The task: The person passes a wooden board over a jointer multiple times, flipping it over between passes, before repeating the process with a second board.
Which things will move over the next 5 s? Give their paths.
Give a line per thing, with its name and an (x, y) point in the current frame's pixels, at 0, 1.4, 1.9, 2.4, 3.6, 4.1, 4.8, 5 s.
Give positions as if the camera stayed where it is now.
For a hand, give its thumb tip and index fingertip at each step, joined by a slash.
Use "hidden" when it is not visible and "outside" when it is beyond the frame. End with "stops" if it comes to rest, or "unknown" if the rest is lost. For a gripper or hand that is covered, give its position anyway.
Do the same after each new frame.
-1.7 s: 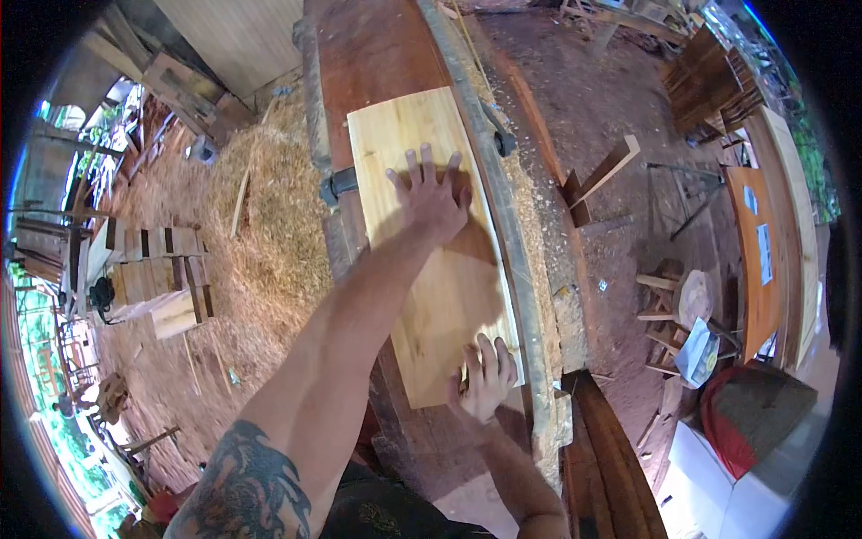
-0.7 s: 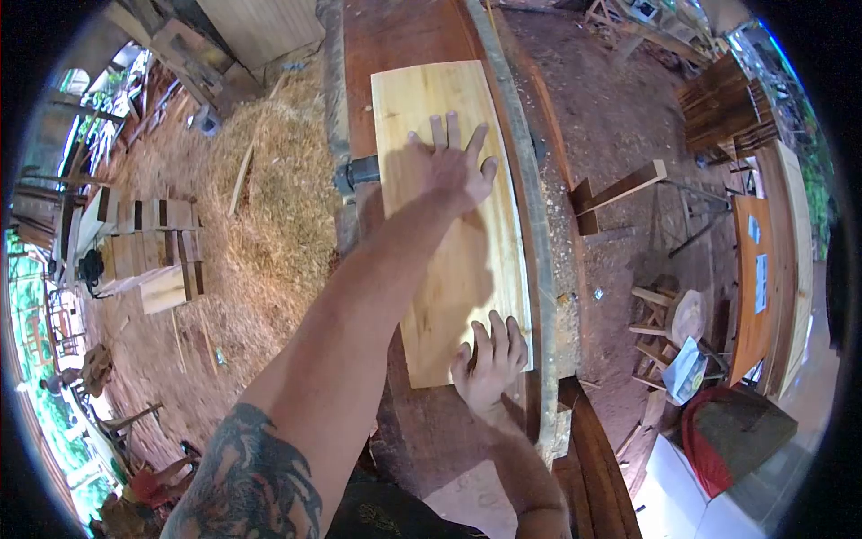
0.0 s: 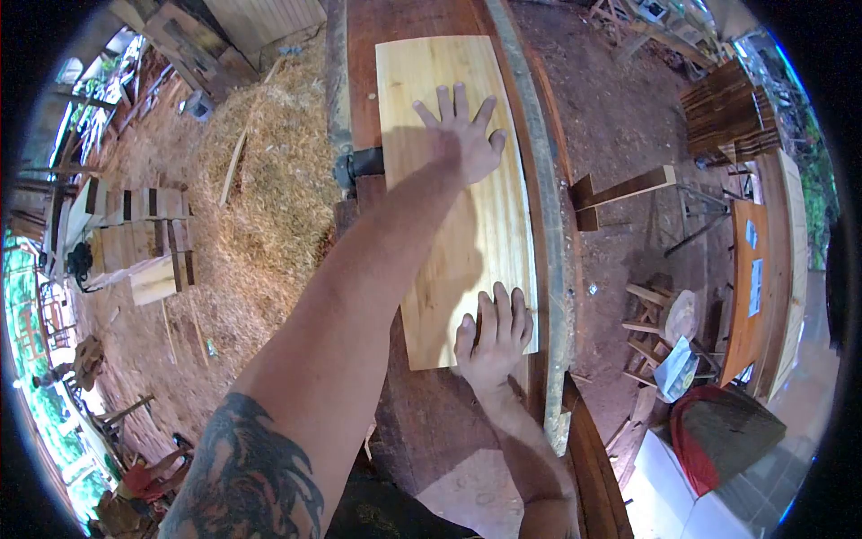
pale wooden board: (458, 195) (450, 119) (445, 96) (445, 75) (422, 48) (403, 16) (347, 9) (349, 11)
left hand: (500, 132)/(490, 97) (483, 67)/(472, 41) (476, 45)/(466, 22) (471, 29)/(458, 9) (445, 23)/(430, 9) (358, 294)/(347, 281) (366, 301)/(347, 287) (367, 302)/(348, 288)
right hand: (471, 318)/(486, 296) (461, 222)/(475, 197) (455, 183)/(467, 158) (451, 151)/(461, 129) (442, 99)/(453, 81) (429, 53)/(440, 38) (321, 88)/(327, 49) (322, 90)/(331, 47)

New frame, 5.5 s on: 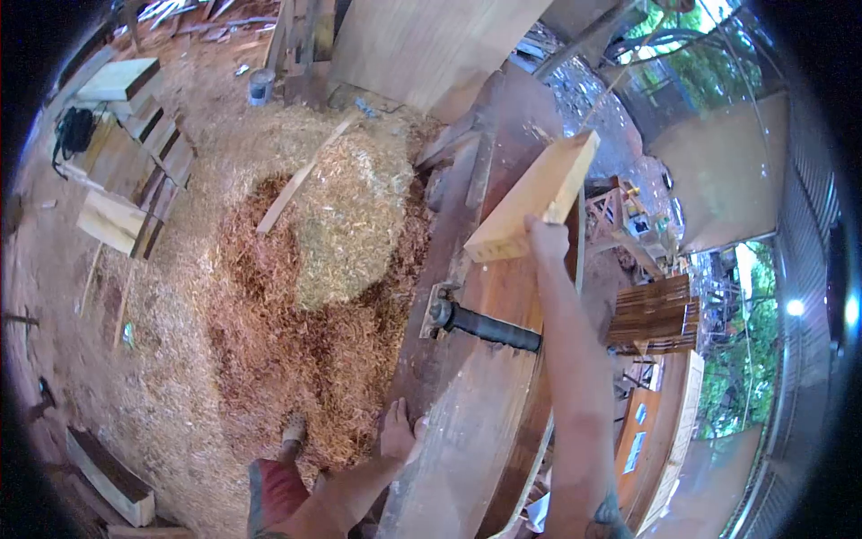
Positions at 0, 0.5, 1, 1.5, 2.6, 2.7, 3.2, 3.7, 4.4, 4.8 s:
pale wooden board: (537, 197) (537, 197) (506, 307) (422, 492) outside outside outside outside outside outside
left hand: (425, 419)/(397, 400) (424, 419)/(398, 398) (384, 412)/(366, 394) (375, 489)/(369, 456) (374, 531)/(370, 513) (371, 526)/(365, 510) outside/(377, 527) outside/(376, 529) outside/(444, 533) outside
right hand: (526, 220)/(551, 230) (523, 221)/(527, 228) (515, 416)/(527, 410) outside outside outside outside outside outside outside

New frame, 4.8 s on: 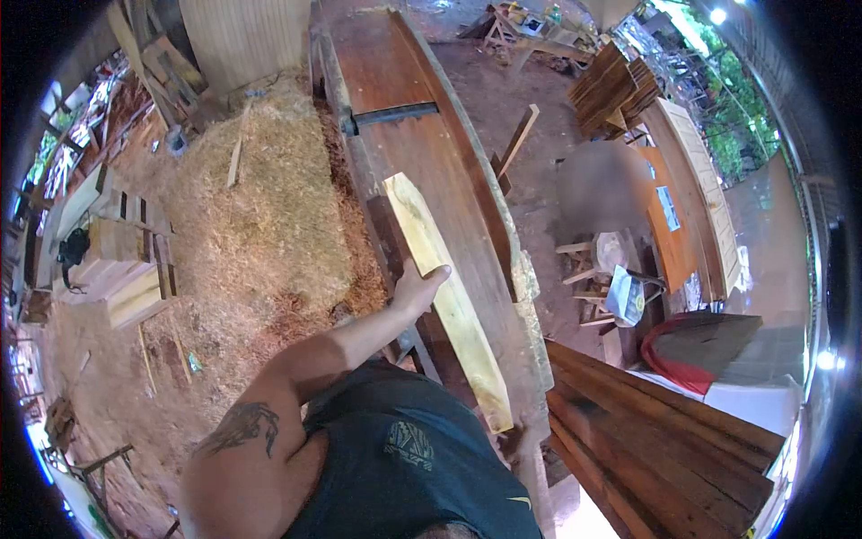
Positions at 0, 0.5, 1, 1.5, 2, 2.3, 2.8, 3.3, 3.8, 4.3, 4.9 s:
pale wooden board: (446, 296) (451, 305) (458, 301) (473, 278) (463, 253) (459, 232) (452, 204) (444, 180) (438, 165) (434, 155) (434, 143)
left hand: (449, 269)/(421, 264) (439, 280)/(426, 273) (439, 290)/(424, 290) (479, 251)/(473, 224) (486, 216)/(477, 194) (479, 198)/(470, 176) (464, 174)/(460, 151) (457, 149)/(450, 130) (453, 138)/(445, 119) (444, 132)/(440, 111) (439, 124)/(438, 102)
right hand: (521, 413)/(499, 417) (496, 406)/(493, 401) (486, 405)/(477, 415) (501, 376)/(487, 387) (490, 358)/(482, 369) (488, 335)/(478, 349) (481, 304)/(469, 321) (470, 280)/(460, 296) (467, 262)/(456, 280) (466, 250)/(458, 264) (453, 212)/(455, 197)

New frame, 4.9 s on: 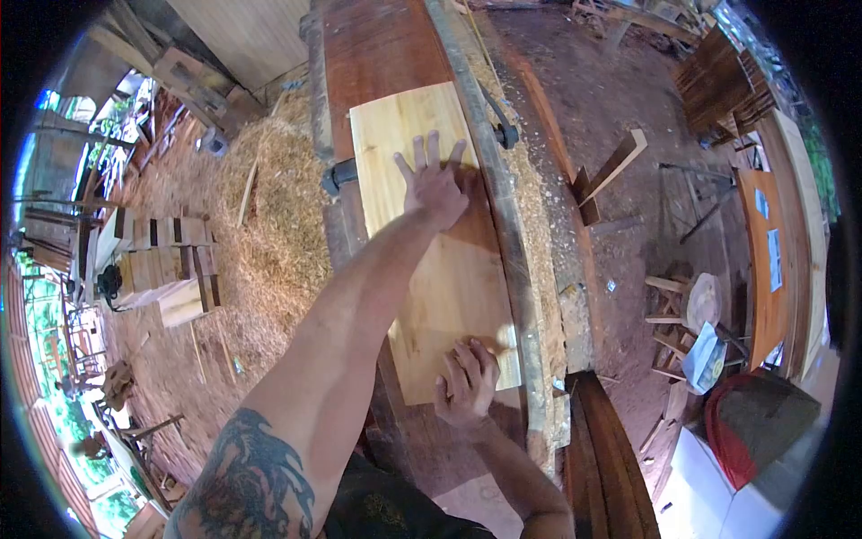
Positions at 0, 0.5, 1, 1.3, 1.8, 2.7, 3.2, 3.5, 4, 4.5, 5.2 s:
pale wooden board: (436, 237) (428, 208) (415, 169) (409, 145) (403, 115) (387, 77) (372, 68) (359, 45) (302, 59) (297, 48) (310, 34)
left hand: (461, 181)/(459, 140) (461, 143)/(451, 112) (448, 104)/(438, 79) (441, 84)/(430, 62) (433, 59)/(422, 39) (425, 88)/(413, 59) (297, 134)/(291, 120) (347, 280)/(335, 270) (352, 283)/(336, 273) stops
right hand: (446, 377)/(452, 354) (438, 339)/(446, 311) (425, 282)/(435, 250) (412, 241)/(425, 213) (400, 188)/(415, 167) (386, 124)/(399, 108) (383, 108)/(397, 92) (374, 76)/(386, 63) (270, 118)/(300, 80) (282, 107)/(288, 66) (317, 63)/(338, 58)

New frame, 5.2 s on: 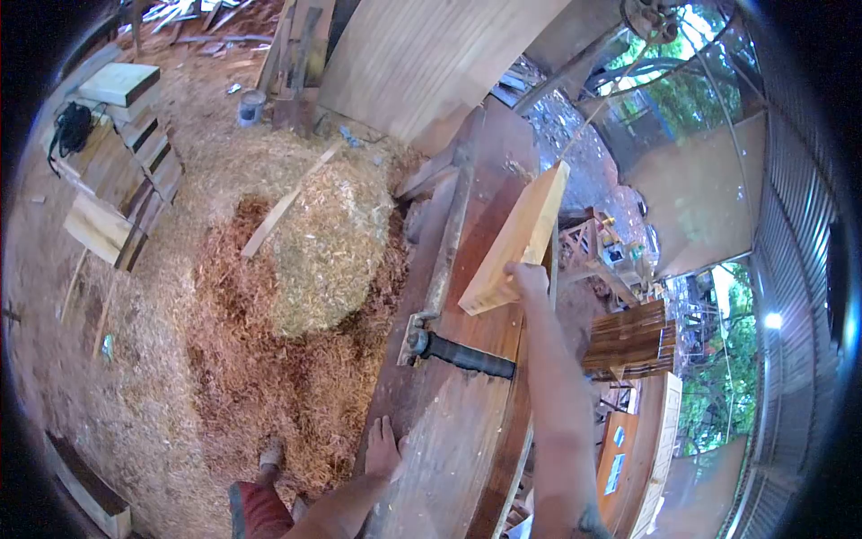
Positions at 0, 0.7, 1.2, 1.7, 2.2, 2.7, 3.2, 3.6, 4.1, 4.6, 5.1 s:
pale wooden board: (520, 237) (421, 437) outside outside outside outside outside outside outside outside outside
left hand: (408, 438)/(381, 418) (347, 469)/(328, 440) outside outside/(384, 527) (212, 491)/(215, 480) outside outside/(187, 538) outside outside outside outside
right hand: (508, 269)/(513, 273) outside outside outside outside outside outside outside outside outside outside

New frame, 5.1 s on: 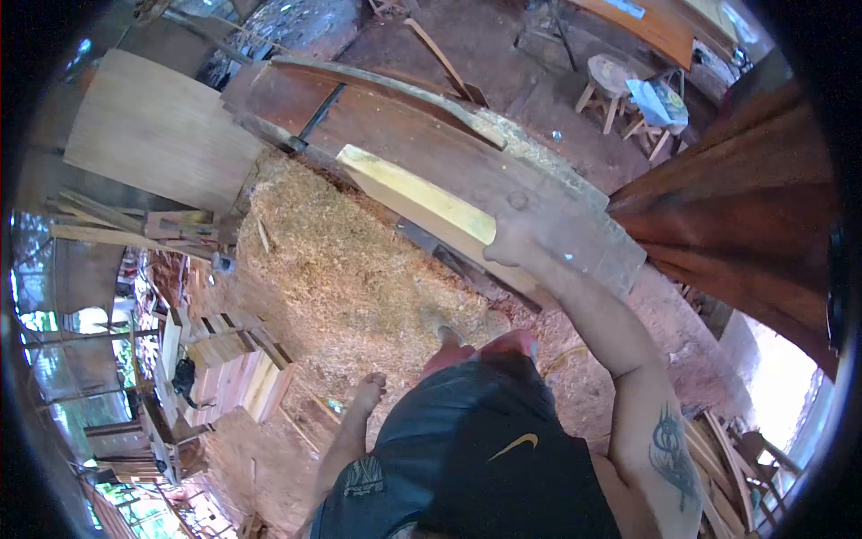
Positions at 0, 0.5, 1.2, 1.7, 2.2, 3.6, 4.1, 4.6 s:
pale wooden board: (428, 213) (449, 240) (387, 212) (389, 215) (386, 224) (390, 228) (403, 246) (403, 265)
left hand: (382, 375)/(384, 378) (417, 311)/(449, 312) (302, 281)/(304, 255) (308, 292)/(306, 265) (315, 304)/(307, 273) (322, 309)/(313, 277) (340, 331)/(339, 300) (352, 339)/(365, 322)
right hand: (491, 258)/(502, 234) (462, 215)/(464, 218) (442, 145)/(421, 161) (442, 148)/(410, 170) (442, 153)/(413, 169) (446, 169)/(417, 186) (456, 199)/(428, 214) (459, 240)/(443, 251)

